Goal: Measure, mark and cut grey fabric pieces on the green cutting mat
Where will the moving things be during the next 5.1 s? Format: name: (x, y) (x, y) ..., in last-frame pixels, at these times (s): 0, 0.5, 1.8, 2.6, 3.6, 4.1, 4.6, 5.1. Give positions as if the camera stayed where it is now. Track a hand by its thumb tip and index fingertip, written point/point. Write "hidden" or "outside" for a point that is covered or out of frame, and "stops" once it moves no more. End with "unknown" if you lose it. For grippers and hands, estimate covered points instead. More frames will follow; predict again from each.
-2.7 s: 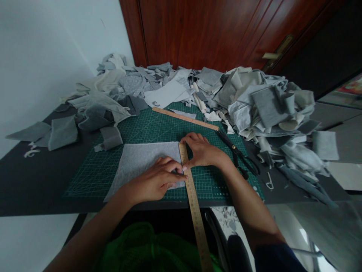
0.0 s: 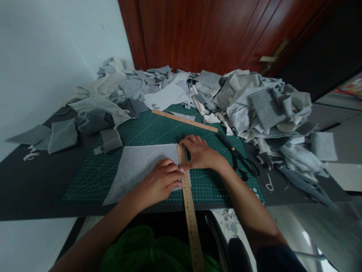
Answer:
wide wooden ruler: (189, 204) (188, 200) (187, 197) (187, 199) (188, 202) (188, 203) (188, 201) (186, 196)
small pink tailor's chalk: hidden hidden (197, 141) (180, 141) stops
left hand: (182, 183)/(186, 182) (182, 186)/(185, 185) (181, 186)/(181, 184) (183, 184)/(188, 175) (182, 183)/(190, 172) (175, 179)/(189, 174) stops
right hand: (180, 169)/(179, 147) (179, 171)/(179, 147) (195, 141)/(198, 142) (183, 140)/(179, 143) (182, 142)/(177, 147) stops

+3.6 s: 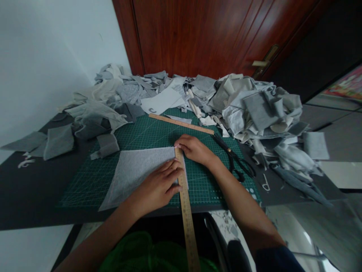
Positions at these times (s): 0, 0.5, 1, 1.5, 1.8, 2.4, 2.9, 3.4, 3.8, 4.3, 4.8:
wide wooden ruler: (186, 206) (186, 207) (186, 205) (184, 199) stops
left hand: (180, 186)/(187, 175) (173, 182)/(187, 177) (174, 182)/(186, 177) (171, 183)/(185, 176) stops

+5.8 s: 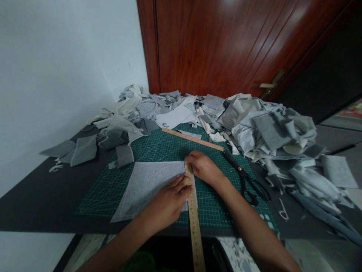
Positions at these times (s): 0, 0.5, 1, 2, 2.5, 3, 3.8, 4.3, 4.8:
wide wooden ruler: (193, 215) (193, 216) (194, 217) (196, 225) (197, 230) (213, 236) (198, 194) (198, 190) (196, 200)
light grey fabric piece: (156, 186) (156, 186) (156, 186) (169, 186) (176, 186) (171, 192) (177, 178) stops
left hand: (181, 200)/(195, 192) (183, 201)/(195, 194) (192, 207)/(194, 197) (200, 205)/(199, 191) (206, 195)/(204, 186) (174, 214)/(175, 201) (175, 198)/(175, 190) (184, 212)/(186, 200) (188, 220)/(188, 209)
right hand: (192, 163)/(185, 166) (200, 152)/(194, 154) (198, 143)/(200, 149) unknown

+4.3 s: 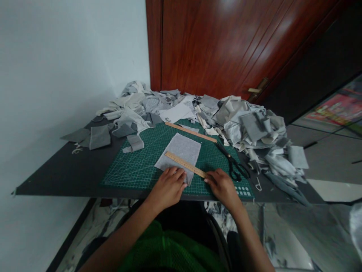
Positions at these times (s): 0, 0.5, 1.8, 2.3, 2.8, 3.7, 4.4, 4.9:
wide wooden ruler: (196, 171) (194, 178) stops
left hand: (186, 185)/(187, 176) (188, 190)/(189, 183) (182, 178)/(187, 175) stops
right hand: (206, 178)/(205, 175) (207, 186)/(205, 182) stops

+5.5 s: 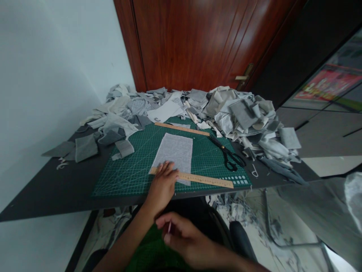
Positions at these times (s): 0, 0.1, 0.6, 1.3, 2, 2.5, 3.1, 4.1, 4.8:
wide wooden ruler: (191, 178) (191, 177) (191, 177) (191, 179) (192, 180) (192, 180) (192, 180) (189, 168) (174, 164)
light grey fabric piece: (174, 156) (174, 156) (174, 156) (174, 156) (174, 156) (174, 156) (174, 156) (170, 158) (167, 172)
small pink tailor's chalk: (170, 227) (161, 235) (163, 264) (149, 172) (151, 172) (151, 170) (151, 167) hidden hidden
left hand: (174, 176)/(180, 172) (174, 176)/(180, 172) (175, 177)/(180, 172) (175, 179)/(180, 177) (176, 179)/(179, 179) (175, 179)/(179, 179) (176, 179)/(179, 179) (189, 189)/(191, 173) (182, 202)/(180, 190)
right hand: (164, 240)/(158, 226) (154, 248)/(151, 237) (158, 271)/outside (154, 167)/(149, 174) (156, 170)/(154, 176) (156, 170)/(154, 177) (154, 166)/(152, 170) (206, 168)/(204, 173) (182, 161)/(186, 165)

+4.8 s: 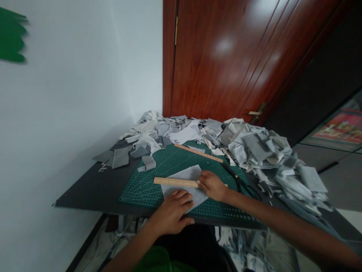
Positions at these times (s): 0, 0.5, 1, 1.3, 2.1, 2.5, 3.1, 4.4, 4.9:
wide wooden ruler: (189, 184) (177, 189) (193, 184) (192, 187) (176, 187) (180, 188) (186, 187) stops
light grey fabric piece: (184, 190) (175, 198) (182, 187) (179, 188) (176, 174) stops
left hand: (194, 223)/(193, 210) (175, 200)/(172, 197) (182, 190)/(193, 181) (176, 176)/(179, 169) (182, 173)/(188, 165) (185, 171)/(190, 166) (186, 181)/(189, 167) stops
right hand: (197, 181)/(200, 186) (182, 188)/(186, 190) (192, 179)/(189, 172) (191, 187)/(193, 184) (188, 183)/(189, 175) (190, 180)/(189, 176) (191, 195)/(189, 175) (190, 180)/(189, 176) (190, 181)/(189, 175)

